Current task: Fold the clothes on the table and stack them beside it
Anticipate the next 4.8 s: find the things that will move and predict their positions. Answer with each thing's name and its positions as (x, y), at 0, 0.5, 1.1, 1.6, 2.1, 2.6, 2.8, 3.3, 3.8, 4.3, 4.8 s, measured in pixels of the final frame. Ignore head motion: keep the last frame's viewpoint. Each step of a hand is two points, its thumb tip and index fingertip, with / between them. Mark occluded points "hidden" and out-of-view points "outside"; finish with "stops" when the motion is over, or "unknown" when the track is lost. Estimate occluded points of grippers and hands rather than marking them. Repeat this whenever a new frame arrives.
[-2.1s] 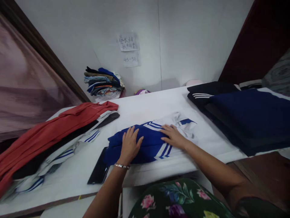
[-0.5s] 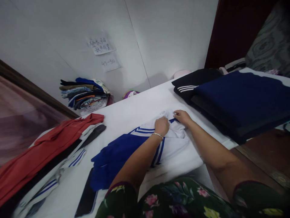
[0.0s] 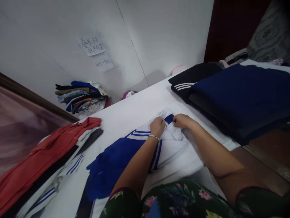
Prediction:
blue and white striped jacket: (140, 148) (140, 149) (143, 148) (144, 150) (146, 150) (147, 150) (147, 149) (146, 151) (143, 152) stops
left hand: (163, 120)/(164, 122) (165, 123)/(165, 125) (166, 128)/(167, 129) (150, 127)/(149, 123) (142, 132)/(138, 129) (139, 133)/(139, 131) (139, 133)/(139, 131) (138, 133)/(139, 131) (138, 132)/(139, 130) (139, 132)/(139, 127) (157, 161)/(158, 155)
right hand: (175, 126)/(173, 123) (173, 120)/(173, 120) (175, 114)/(171, 109) (170, 123)/(168, 124) (169, 117)/(165, 114) (167, 118)/(169, 118) (166, 116)/(167, 116) (163, 117)/(162, 117) (170, 122)/(170, 120) (186, 146)/(181, 137) (183, 138)/(181, 135)

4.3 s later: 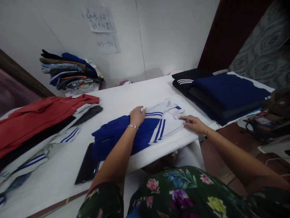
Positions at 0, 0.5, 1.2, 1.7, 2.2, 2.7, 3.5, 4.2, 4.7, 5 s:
left hand: (145, 110)/(144, 107) (160, 133)/(160, 130) (138, 140)/(138, 135) (112, 137)/(116, 133) (112, 124)/(113, 123) (117, 123)/(117, 122) (124, 120)/(121, 117) (132, 128)/(127, 121) stops
right hand: (184, 124)/(180, 119) (181, 119)/(179, 118) (163, 137)/(158, 129) (148, 136)/(144, 128) unknown

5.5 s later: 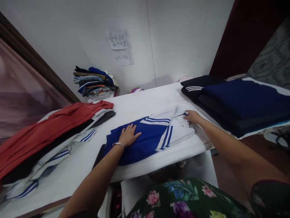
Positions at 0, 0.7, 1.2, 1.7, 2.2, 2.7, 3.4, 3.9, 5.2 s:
blue and white striped jacket: (150, 135) (150, 135) (152, 134) (155, 134) stops
right hand: (184, 117)/(184, 112) (190, 130)/(186, 125) (188, 129)/(185, 130) (157, 142)/(151, 137) (154, 151)/(147, 143) (154, 157)/(144, 148) (162, 145)/(152, 139) (174, 137)/(162, 134) (162, 117)/(158, 115)

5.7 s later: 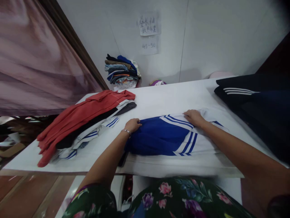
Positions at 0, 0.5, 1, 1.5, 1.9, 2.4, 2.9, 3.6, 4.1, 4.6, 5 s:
left hand: (140, 124)/(139, 123) (149, 147)/(151, 137) (142, 147)/(149, 140) (139, 142)/(149, 134) (138, 136)/(147, 131) (138, 145)/(148, 137) (151, 147)/(152, 139) (151, 147)/(152, 138) (162, 148)/(163, 140) stops
right hand: (186, 116)/(183, 114) (199, 151)/(192, 142) (198, 145)/(189, 141) (196, 151)/(187, 140) (202, 139)/(190, 133) (202, 147)/(192, 138) (200, 137)/(197, 133) (202, 135)/(199, 132) (201, 144)/(195, 141) (229, 142)/(226, 137) (216, 127)/(224, 120)

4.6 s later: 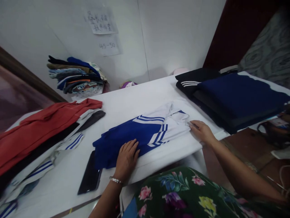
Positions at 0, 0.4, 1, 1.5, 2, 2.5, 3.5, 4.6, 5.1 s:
blue and white striped jacket: (145, 133) (145, 132) (154, 130) (158, 131) (159, 130) (161, 130) (164, 129) (157, 131) (158, 130)
left hand: (138, 150)/(140, 143) (138, 150)/(139, 142) (147, 150)/(149, 142) (140, 143)/(142, 138) (136, 140)/(137, 139) (134, 138)/(134, 139) (131, 139)/(131, 137) (148, 148)/(145, 137) (148, 148)/(145, 137)
right hand: (191, 126)/(189, 122) (181, 117)/(185, 109) (192, 114)/(189, 107) (193, 121)/(190, 116) (185, 130)/(180, 128) (179, 130)/(176, 130) (158, 152)/(151, 139) (183, 138)/(180, 125) (168, 147)/(163, 134)

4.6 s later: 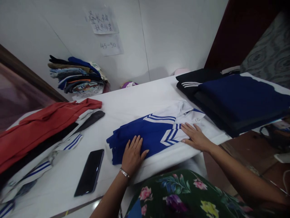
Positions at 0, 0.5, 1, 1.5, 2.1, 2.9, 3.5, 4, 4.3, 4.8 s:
blue and white striped jacket: (157, 132) (157, 131) (157, 131) (158, 131) (156, 131) (155, 131) (161, 130) stops
left hand: (147, 149)/(144, 139) (147, 149)/(144, 139) (147, 146)/(143, 138) (147, 147)/(146, 137) (151, 150)/(149, 138) (151, 150)/(149, 139) (138, 149)/(139, 142) (115, 143)/(107, 142) unknown
right hand: (183, 140)/(180, 127) (167, 150)/(162, 136) (180, 128)/(179, 131) (176, 125)/(175, 126) (171, 146)/(165, 133) (171, 136)/(168, 124) (158, 135)/(157, 126) (147, 141)/(143, 129) (144, 145)/(141, 135) (141, 143)/(138, 128)

